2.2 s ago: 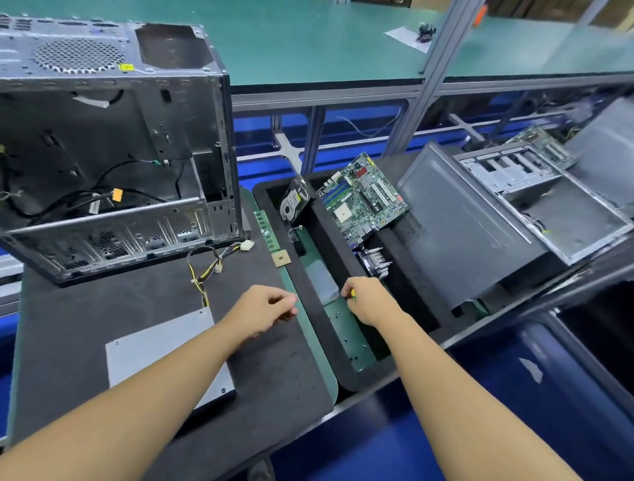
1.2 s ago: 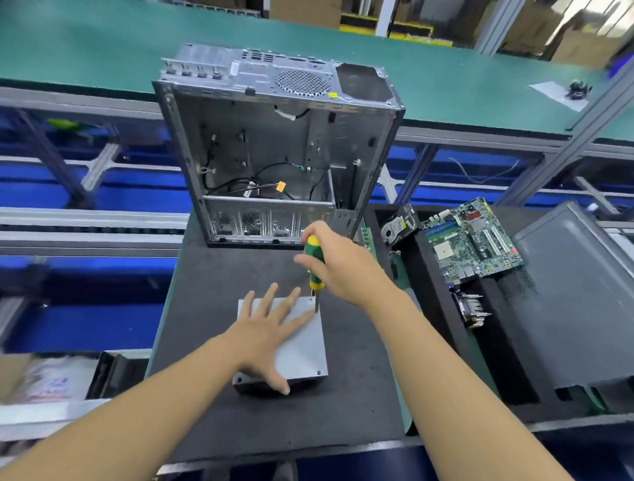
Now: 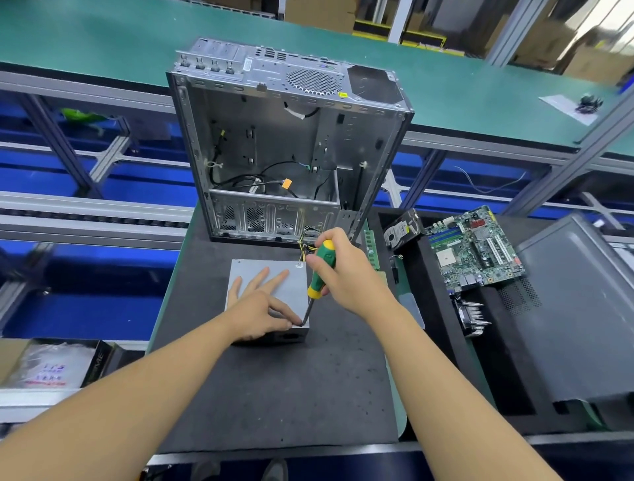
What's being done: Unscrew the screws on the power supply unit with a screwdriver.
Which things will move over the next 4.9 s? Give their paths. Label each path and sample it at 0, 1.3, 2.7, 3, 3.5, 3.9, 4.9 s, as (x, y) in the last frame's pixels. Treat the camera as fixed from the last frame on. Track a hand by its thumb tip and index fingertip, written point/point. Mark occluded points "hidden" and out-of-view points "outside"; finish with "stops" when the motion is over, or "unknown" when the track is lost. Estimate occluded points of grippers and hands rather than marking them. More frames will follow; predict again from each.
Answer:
green and yellow screwdriver: (318, 281) (306, 285) (306, 288) (308, 289) (304, 289) (309, 292) (307, 293)
right hand: (307, 254)/(317, 249) (290, 272)/(297, 268) (312, 275)/(291, 266) (297, 264)/(287, 252) (305, 273)/(285, 265) (291, 270)/(299, 278) (288, 257)/(288, 266)

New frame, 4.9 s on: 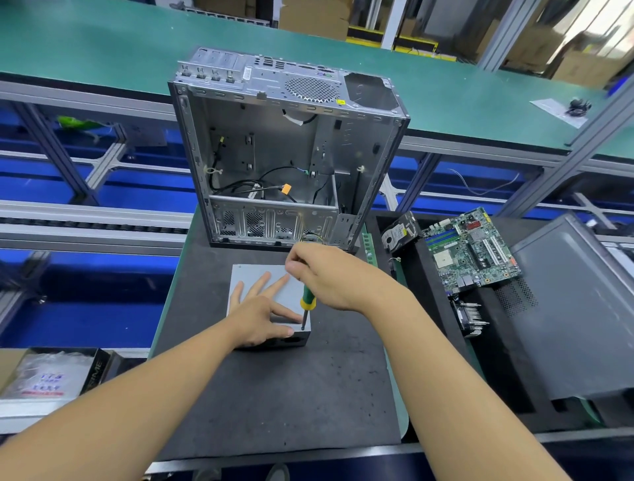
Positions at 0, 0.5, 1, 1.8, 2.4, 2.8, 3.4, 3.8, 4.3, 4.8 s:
right hand: (290, 261)/(290, 270) (298, 269)/(303, 271) (303, 278)/(301, 270) (297, 262)/(308, 260) (310, 263)/(315, 261) (304, 279)/(303, 266) (304, 279)/(300, 267) (309, 274)/(299, 266) (312, 270)/(309, 263) (293, 267)/(305, 263)

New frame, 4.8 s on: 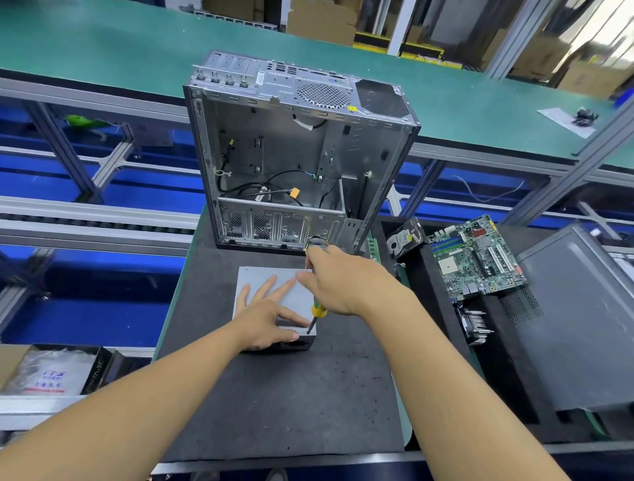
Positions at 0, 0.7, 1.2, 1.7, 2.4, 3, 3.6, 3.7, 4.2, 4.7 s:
green and yellow screwdriver: (319, 306) (321, 306) (320, 306) (317, 311) (314, 312) (314, 311) (315, 309) (317, 307) (318, 309) (310, 293)
right hand: (302, 271)/(314, 267) (313, 269)/(319, 269) (307, 272)/(321, 268) (318, 287)/(311, 272) (320, 287)/(309, 274) (318, 287)/(313, 274) (324, 288)/(313, 275) (319, 280)/(314, 272) (305, 273)/(310, 271) (300, 291)/(303, 273)

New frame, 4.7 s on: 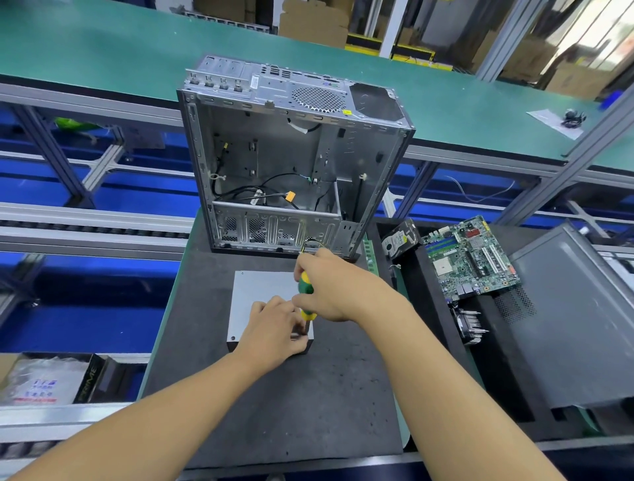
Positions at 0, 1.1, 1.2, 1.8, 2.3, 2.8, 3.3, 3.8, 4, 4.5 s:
green and yellow screwdriver: (307, 298) (321, 296) (320, 297) (316, 296) (319, 299) (315, 308) stops
right hand: (297, 296)/(300, 278) (322, 285)/(316, 272) (322, 288)/(315, 273) (304, 291)/(321, 272) (314, 290)/(319, 275) (303, 281)/(302, 282) (301, 279)/(308, 279) (301, 273)/(310, 279) (318, 287)/(308, 277) (316, 277)/(312, 276)

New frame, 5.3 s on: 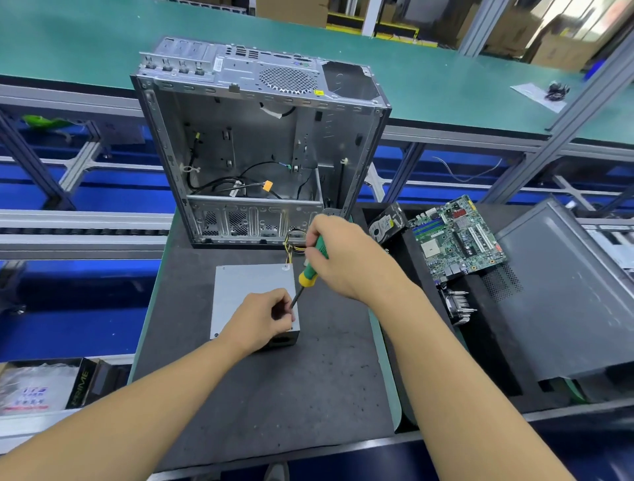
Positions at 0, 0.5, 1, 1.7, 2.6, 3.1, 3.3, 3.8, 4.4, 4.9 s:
green and yellow screwdriver: (310, 272) (439, 279) (497, 301) (314, 254) (215, 295) (213, 294) (200, 300) (202, 305) (194, 307) (197, 313)
left hand: (287, 319)/(287, 317) (389, 322)/(390, 327) (422, 311)/(430, 317) (234, 355)/(260, 292) (211, 335)/(217, 335) (214, 332)/(216, 332) (213, 333)/(213, 337) (212, 344)/(231, 313) (216, 344)/(226, 319) (216, 342)/(217, 324)
right hand: (309, 245)/(311, 244) (450, 259)/(456, 260) (513, 282)/(517, 282) (317, 216)/(329, 223) (209, 268)/(220, 268) (202, 268)/(215, 266) (186, 282)/(197, 275) (179, 290)/(203, 277) (185, 296)/(192, 272) (172, 280)/(201, 277)

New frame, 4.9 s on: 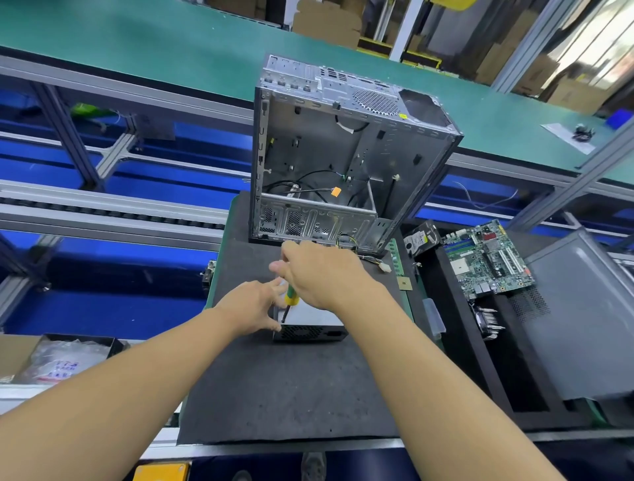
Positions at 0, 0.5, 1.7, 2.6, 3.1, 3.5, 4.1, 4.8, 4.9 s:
right hand: (275, 264)/(294, 265) (303, 280)/(288, 283) (285, 275)/(279, 260) (287, 269)/(280, 278) (291, 270)/(289, 257) (276, 259)/(285, 262) (277, 268)/(276, 264) (295, 275)/(283, 269) (284, 272)/(281, 274)

